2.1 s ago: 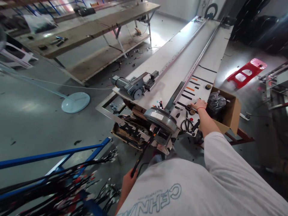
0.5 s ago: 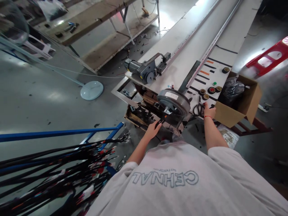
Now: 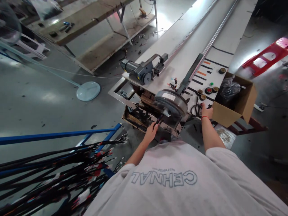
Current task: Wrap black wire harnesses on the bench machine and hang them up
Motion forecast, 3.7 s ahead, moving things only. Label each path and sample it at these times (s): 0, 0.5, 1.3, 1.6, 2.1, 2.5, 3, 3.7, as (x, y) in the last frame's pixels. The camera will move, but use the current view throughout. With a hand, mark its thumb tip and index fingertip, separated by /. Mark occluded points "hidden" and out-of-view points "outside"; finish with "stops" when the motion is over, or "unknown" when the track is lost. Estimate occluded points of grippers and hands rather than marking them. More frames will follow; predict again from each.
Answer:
black wire harness: (159, 121) (163, 114) (154, 125) (151, 129) (159, 122) (163, 120) (163, 116) (160, 121)

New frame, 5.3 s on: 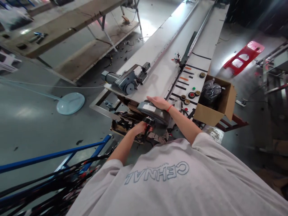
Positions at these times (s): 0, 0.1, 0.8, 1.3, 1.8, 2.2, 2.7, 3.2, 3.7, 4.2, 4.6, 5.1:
black wire harness: (148, 128) (149, 127) (161, 99) (162, 101) (164, 103) (163, 105) (163, 107) (163, 104) (159, 100) (161, 99) (163, 100) (164, 98)
black scissors: (182, 110) (182, 110) (158, 138) (183, 125) (178, 113) stops
left hand: (151, 117)/(152, 125) (153, 119)/(153, 125) (144, 116)/(140, 114) (144, 119)/(149, 128) (155, 119)/(156, 122) (155, 124)/(153, 124) (148, 135)/(148, 146) (148, 135)/(149, 138) (143, 124)/(145, 128) (144, 126)/(146, 128) (149, 130)/(149, 130) (150, 129)/(151, 133)

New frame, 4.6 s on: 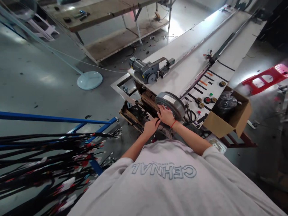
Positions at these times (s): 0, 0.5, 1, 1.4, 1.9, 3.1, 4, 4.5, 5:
left hand: (160, 122)/(160, 122) (161, 121)/(160, 126) (149, 135)/(149, 136) (142, 144)/(141, 148) (148, 132)/(149, 136) unknown
right hand: (158, 115)/(155, 109) (199, 112)/(204, 116) stops

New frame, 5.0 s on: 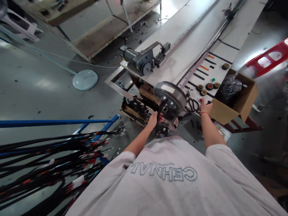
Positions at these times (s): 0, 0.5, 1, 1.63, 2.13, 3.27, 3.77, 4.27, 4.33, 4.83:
black wire harness: (182, 79) (183, 78) (184, 79) (185, 78) (186, 79) (192, 72) (193, 71) (193, 69) (193, 71) (186, 72)
black scissors: (193, 103) (193, 103) (193, 103) (193, 103) (193, 103) (193, 103) (193, 103) (193, 103) (193, 103) (184, 121)
left hand: (158, 111)/(162, 115) (164, 111)/(165, 114) (153, 126)/(151, 131) (159, 115)/(159, 116) (158, 131)/(157, 133) (161, 109)/(159, 115) (162, 109)/(164, 110) (169, 106)/(165, 110) (170, 108)/(165, 109) (154, 99)/(154, 101)
right hand: (203, 98)/(208, 103) (202, 99)/(208, 103) (202, 99)/(208, 103) (202, 99)/(207, 103) (202, 99)/(208, 102) (187, 81)/(185, 82) unknown

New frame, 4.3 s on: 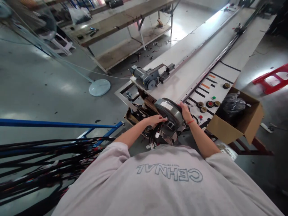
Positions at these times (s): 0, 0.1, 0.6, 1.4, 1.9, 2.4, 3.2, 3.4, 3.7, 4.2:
black wire harness: (191, 89) (192, 90) (186, 90) (187, 91) (185, 88) stops
black scissors: (192, 119) (192, 119) (179, 138) (192, 117) stops
left hand: (168, 120)/(164, 123) (168, 122)/(164, 123) (155, 113)/(154, 114) (153, 116)/(153, 109) (171, 129)/(168, 129) (165, 130)/(162, 132) (167, 130)/(165, 130) (167, 130)/(165, 130) (167, 129)/(164, 128) (171, 128)/(168, 128)
right hand: (179, 101)/(174, 109) (182, 107)/(178, 112) (177, 135)/(173, 137) (191, 120)/(193, 121) (172, 128)/(172, 129) (168, 126)/(168, 127) (169, 125)/(170, 126) (170, 126)/(171, 126) (169, 126)/(171, 126) (180, 133)/(180, 133)

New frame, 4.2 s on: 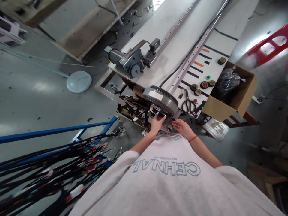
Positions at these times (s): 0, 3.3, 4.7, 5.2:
black wire harness: (176, 70) (150, 122) (158, 85) (158, 85)
black tape roll: (222, 61) (222, 61) (174, 101) (170, 104)
dark metal sliding clamp: hidden (182, 66) (191, 53) (191, 53)
left hand: (166, 116)/(163, 116) (150, 127)/(151, 136) (170, 109)/(166, 101) (165, 116)/(163, 106)
right hand: (176, 120)/(176, 119) (193, 38)/(194, 43) (175, 113)/(170, 111) (172, 120)/(166, 118)

